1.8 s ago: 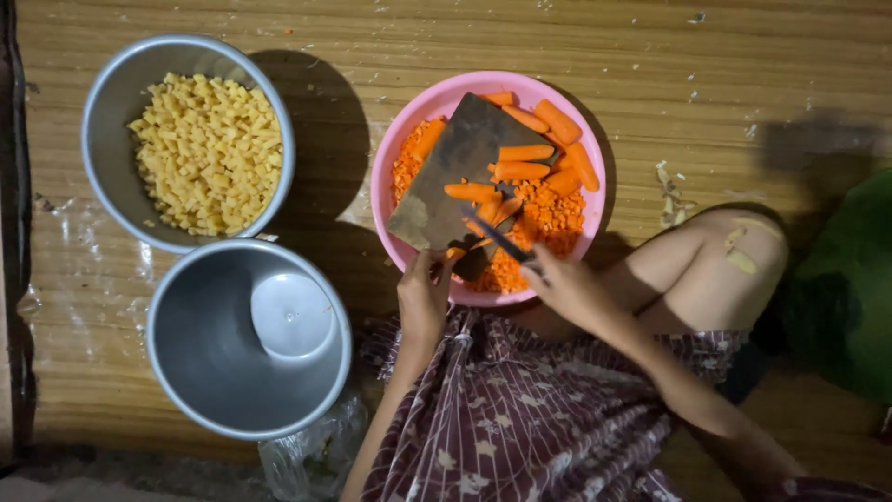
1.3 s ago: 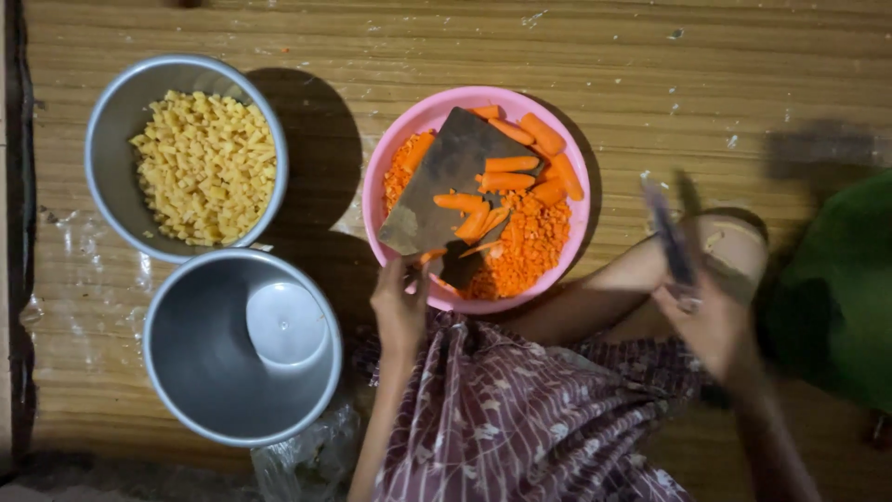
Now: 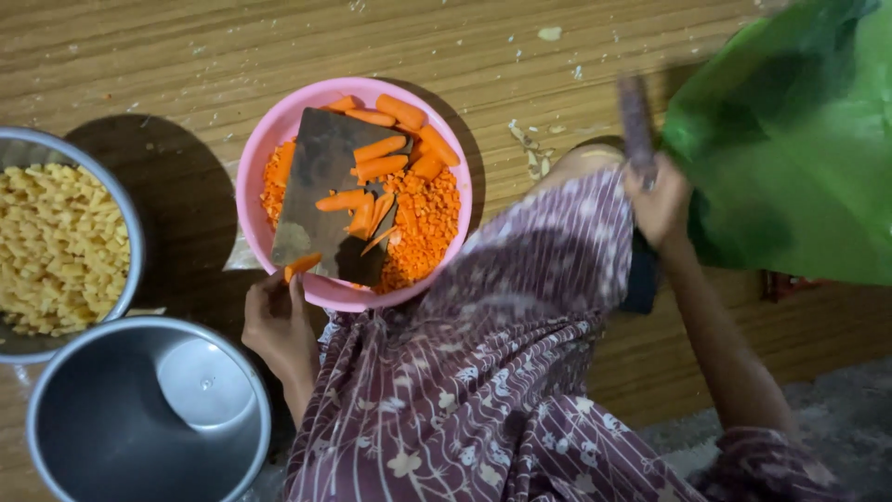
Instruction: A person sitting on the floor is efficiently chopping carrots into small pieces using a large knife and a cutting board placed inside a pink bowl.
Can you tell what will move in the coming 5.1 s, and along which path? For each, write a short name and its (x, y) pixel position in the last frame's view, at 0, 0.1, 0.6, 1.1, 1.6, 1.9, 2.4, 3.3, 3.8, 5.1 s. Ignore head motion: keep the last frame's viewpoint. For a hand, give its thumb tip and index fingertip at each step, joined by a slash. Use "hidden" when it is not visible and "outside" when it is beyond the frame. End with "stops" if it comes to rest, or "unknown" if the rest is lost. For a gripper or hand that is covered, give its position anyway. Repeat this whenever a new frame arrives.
kitchen knife: (637, 128) (646, 77) (422, 50) (349, 259) (334, 254) (342, 244) (348, 259) (358, 194) (402, 169) (413, 173)
thin carrot strips: (302, 265) (303, 267) (299, 264) (312, 258) (313, 246) (306, 247) (315, 247) (318, 236) (316, 237) (297, 244)
left hand: (298, 277)/(284, 275) (300, 279)/(285, 278) (300, 274)/(288, 272) (319, 269)/(310, 269) (317, 260)/(312, 261) (311, 257)/(306, 258) (322, 259)/(316, 261) (311, 238)/(295, 232) (353, 240)/(355, 237) (354, 205)/(332, 187)
right hand: (620, 174)/(633, 177) (633, 124)/(641, 129) (467, 102)/(470, 64) (374, 273)/(360, 260) (372, 272)/(361, 261) (383, 269)/(370, 254) (371, 274)/(354, 253) (379, 223)/(376, 204) (426, 209)/(425, 196) (432, 218)/(437, 201)

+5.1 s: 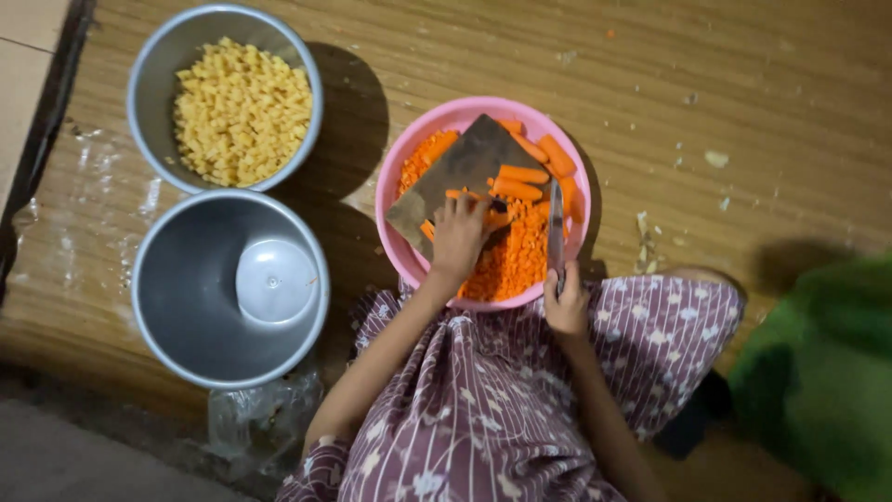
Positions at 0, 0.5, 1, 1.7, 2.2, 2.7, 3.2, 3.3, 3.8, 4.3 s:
kitchen knife: (555, 230) (567, 243) (560, 232) (550, 230) (543, 232) (517, 227) (462, 217) (463, 216) (459, 220) (461, 230)
thin carrot strips: (432, 233) (452, 249) (442, 236) (454, 223) (448, 231) (440, 213) (449, 224) stops
left hand: (494, 229)/(487, 205) (453, 227)/(447, 230) (450, 230)/(412, 223) (472, 233)/(466, 223) (463, 241)/(435, 224) (438, 224)/(430, 214) (446, 233)/(440, 224) (444, 235)/(439, 220) (446, 237)/(437, 209) (442, 232)/(436, 229)
right hand: (549, 274)/(560, 263) (557, 284)/(566, 276) (553, 271)/(560, 266) (542, 270)/(550, 262) (542, 272)/(547, 265) (518, 267)/(522, 259) (485, 268)/(482, 246) (487, 269)/(485, 246) (478, 273)/(478, 251) (479, 280)/(478, 262)

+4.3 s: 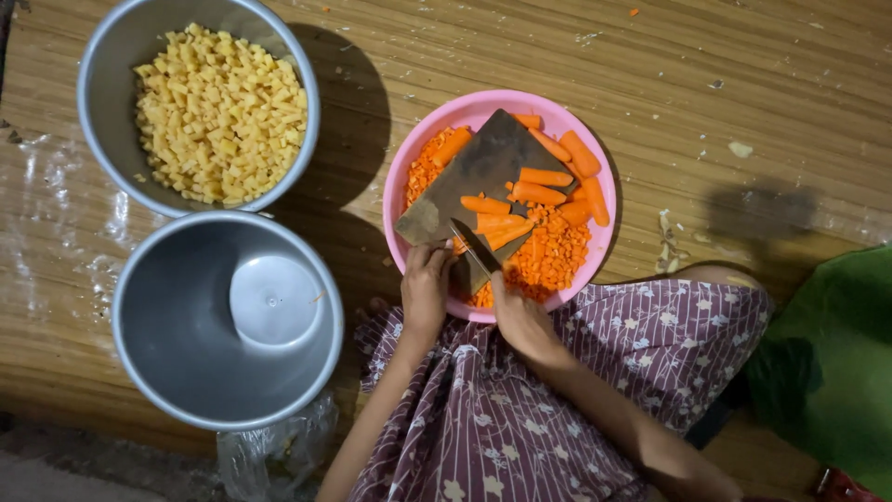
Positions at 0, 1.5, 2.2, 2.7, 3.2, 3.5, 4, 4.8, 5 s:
kitchen knife: (475, 248) (480, 250) (476, 252) (473, 243) (462, 235) (468, 246) (468, 257) (476, 257) (469, 249)
thin carrot strips: (459, 245) (467, 266) (473, 263) (471, 262) (473, 262) (474, 258) (469, 267) stops
left hand: (461, 259)/(454, 254) (482, 285)/(460, 263) (473, 279)/(469, 279) stops
right hand: (498, 304)/(495, 283) (511, 312)/(501, 283) (505, 312)/(494, 289) (501, 303)/(492, 283) (493, 298)/(494, 265) (499, 298)/(501, 273) (499, 305)/(490, 282) (511, 316)/(501, 285) (495, 303)/(495, 285)

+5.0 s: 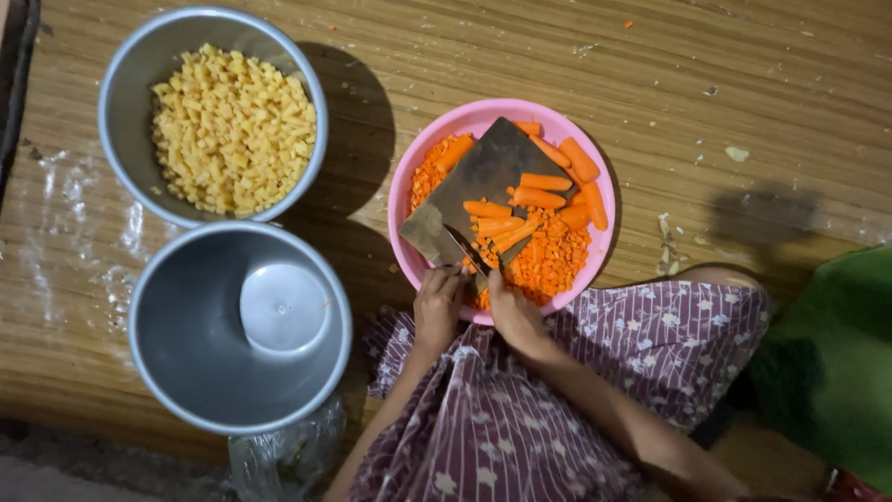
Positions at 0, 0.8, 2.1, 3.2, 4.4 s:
kitchen knife: (467, 251) (465, 252) (448, 238) (522, 250) (521, 243)
flat carrot slice: (498, 226) (498, 226) (498, 226) (498, 226) (493, 247)
left hand: (469, 275)/(469, 280) (465, 281)/(462, 279) (444, 271)/(447, 273) (470, 271)/(455, 241) (478, 254)/(477, 248)
right hand: (492, 303)/(493, 286) (497, 308)/(497, 285) (473, 289)/(476, 271) (524, 296)/(537, 280) (527, 288)/(536, 272)

